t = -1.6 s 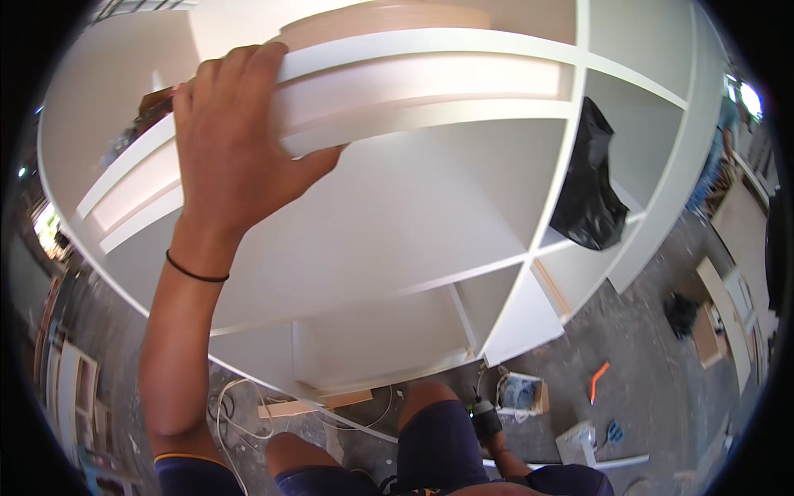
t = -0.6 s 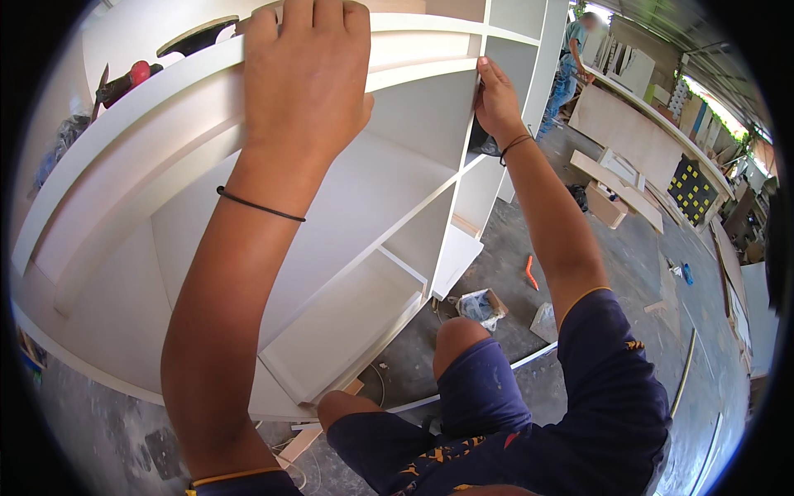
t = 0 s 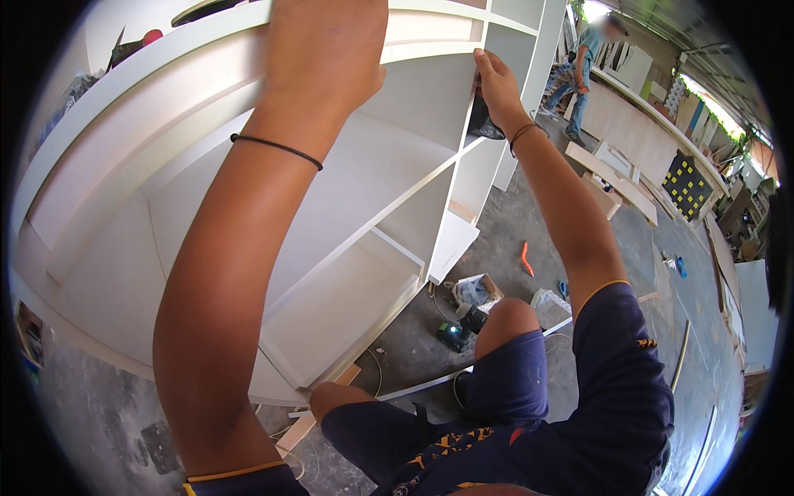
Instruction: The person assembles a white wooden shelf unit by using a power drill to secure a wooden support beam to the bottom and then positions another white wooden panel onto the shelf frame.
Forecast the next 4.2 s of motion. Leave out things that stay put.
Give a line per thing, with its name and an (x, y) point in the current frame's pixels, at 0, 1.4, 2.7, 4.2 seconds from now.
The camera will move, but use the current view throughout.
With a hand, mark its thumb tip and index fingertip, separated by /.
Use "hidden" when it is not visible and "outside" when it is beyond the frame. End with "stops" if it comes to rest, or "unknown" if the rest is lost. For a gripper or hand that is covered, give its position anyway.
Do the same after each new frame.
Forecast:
white wooden shelf panel: (254, 84) (270, 107) (258, 109) (246, 101)
left hand: (368, 48)/(364, 5) (338, 54)/outside (331, 81)/(342, 72) (359, 243)/(348, 205)
right hand: (478, 53)/(472, 57) (449, 62)/(446, 47) (453, 61)/(449, 44) (460, 329)/(469, 314)

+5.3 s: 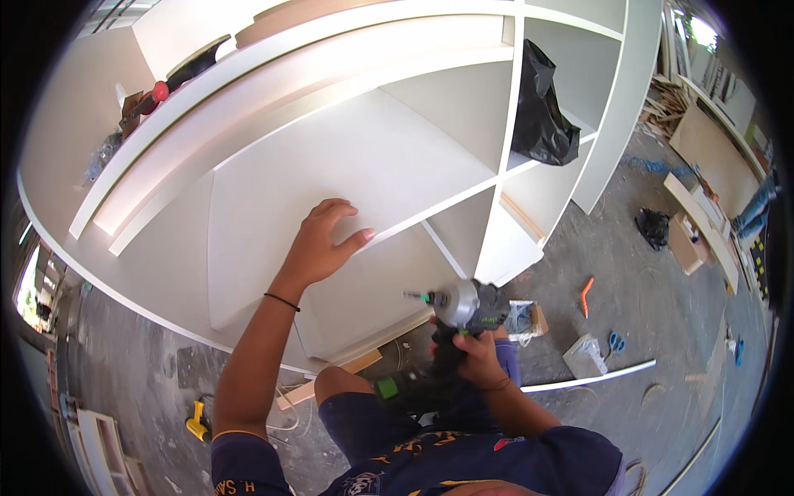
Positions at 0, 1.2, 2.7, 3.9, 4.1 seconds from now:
black and green cordless drill: (447, 341) (426, 188) (416, 164) (405, 182) (405, 181)
left hand: (367, 235)/(353, 214) (428, 107)/(414, 76) (385, 45)/(391, 41) (372, 28)/(398, 23) (371, 28)/(396, 23)
right hand: (458, 336)/(446, 310) (453, 142)/(430, 126) (445, 118)/(412, 90) (451, 122)/(423, 98) (450, 121)/(421, 97)

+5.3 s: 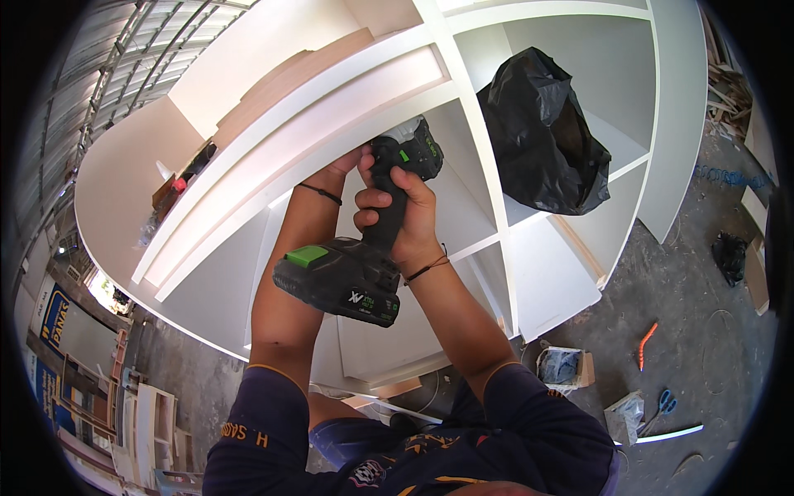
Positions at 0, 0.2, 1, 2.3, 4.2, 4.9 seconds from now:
black and green cordless drill: (382, 227) (383, 225) (373, 228) (382, 232) (364, 216) (362, 211)
left hand: (307, 99)/(345, 95) (308, 101)/(343, 96) (309, 102)/(337, 93) (315, 98)/(347, 88) (224, 222)/(188, 184) (227, 218)/(194, 178)
right hand: (401, 170)/(373, 149) (401, 166)/(374, 146) (396, 165)/(374, 147) (404, 165)/(376, 146) (333, 151)/(338, 146) (341, 188)/(355, 161)

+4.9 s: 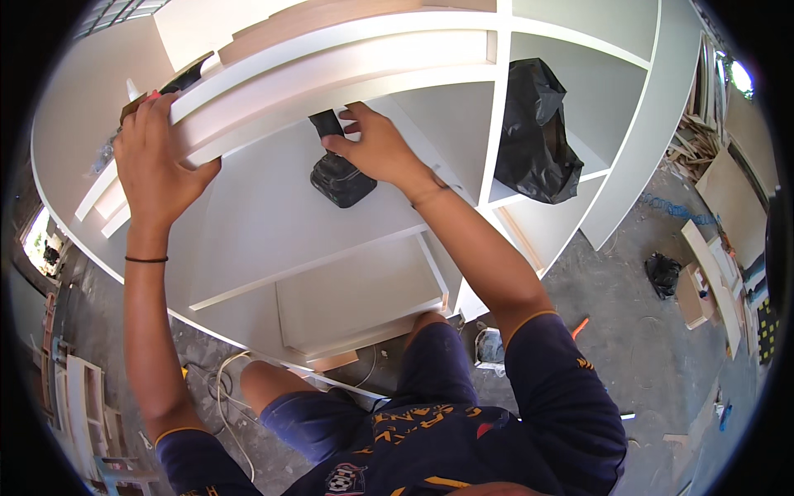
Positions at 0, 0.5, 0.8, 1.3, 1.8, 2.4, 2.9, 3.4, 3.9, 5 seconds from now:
white wooden shelf panel: (285, 109) (284, 103) (287, 108) (284, 106) (282, 104) (282, 108) (278, 110) (278, 106) (284, 112) (235, 131)
left hand: (197, 150)/(176, 93) (191, 151)/(171, 94) (188, 151)/(170, 94) (190, 149)/(171, 93) (189, 149)/(168, 90) (186, 155)/(164, 91) (199, 150)/(168, 91) (202, 146)/(163, 89) (210, 147)/(169, 92) (339, 191)/(325, 196)
right hand: (324, 139)/(340, 116) (488, 74)/(486, 68) (494, 71)/(491, 68) (496, 67)/(496, 66) (496, 65)/(492, 68) (446, 94)/(480, 45) (462, 81)/(453, 56) (459, 79)/(482, 33) (497, 72)/(495, 64) (333, 147)/(350, 137)

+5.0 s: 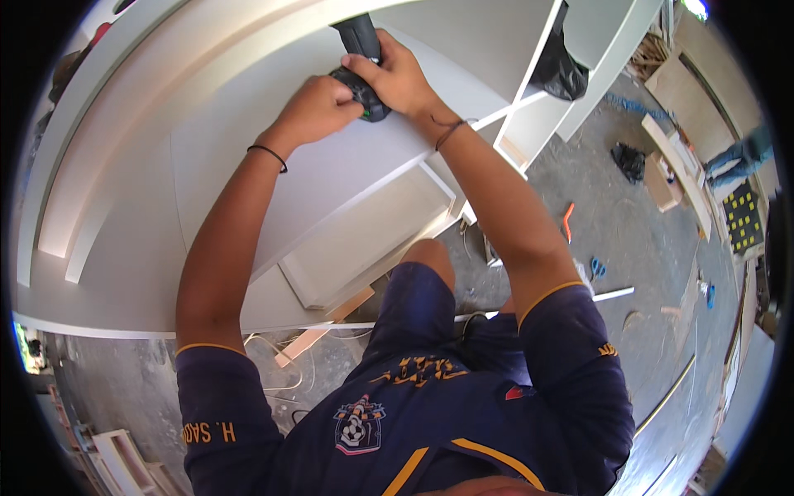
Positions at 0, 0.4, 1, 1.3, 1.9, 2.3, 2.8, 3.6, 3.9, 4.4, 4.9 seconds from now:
black and green cordless drill: (361, 68) (358, 80) (361, 81) (363, 81) (420, 80) (429, 89) (426, 81) (440, 80) stops
white wooden shelf panel: (205, 68) (205, 68) (205, 68) (205, 68) (279, 27) (277, 26) (292, 21) (273, 32) stops
left hand: (354, 109)/(336, 118) (356, 107)/(334, 117) (328, 70)/(324, 93) outside outside outside outside outside stops
right hand: (346, 59)/(354, 49) (348, 59)/(355, 47) (337, 51)/(359, 21) (347, 3)/outside (438, 39)/(424, 20) (455, 46)/(426, 13) (453, 37)/(426, 5) (460, 33)/(432, 4) stops

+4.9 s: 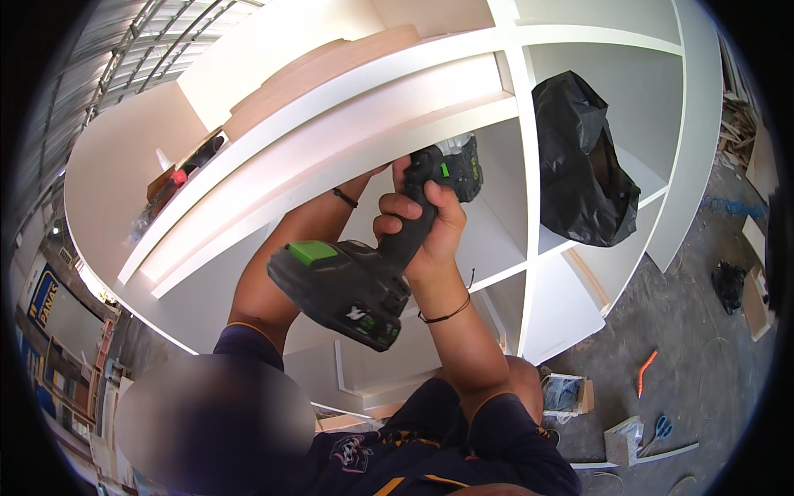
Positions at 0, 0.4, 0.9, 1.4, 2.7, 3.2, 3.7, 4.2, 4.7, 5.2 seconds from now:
white wooden shelf panel: (320, 171) (319, 173) (313, 174) (313, 173) (306, 176) (305, 175) (304, 177) (306, 178) (309, 175) (312, 172)
left hand: (346, 139)/(349, 127) (348, 138)/(351, 126) (349, 141)/(353, 129) (352, 143)/(356, 130) (416, 137)/(411, 107) (334, 174)/(350, 142) (225, 210)/(248, 175) (224, 210)/(251, 174) stops

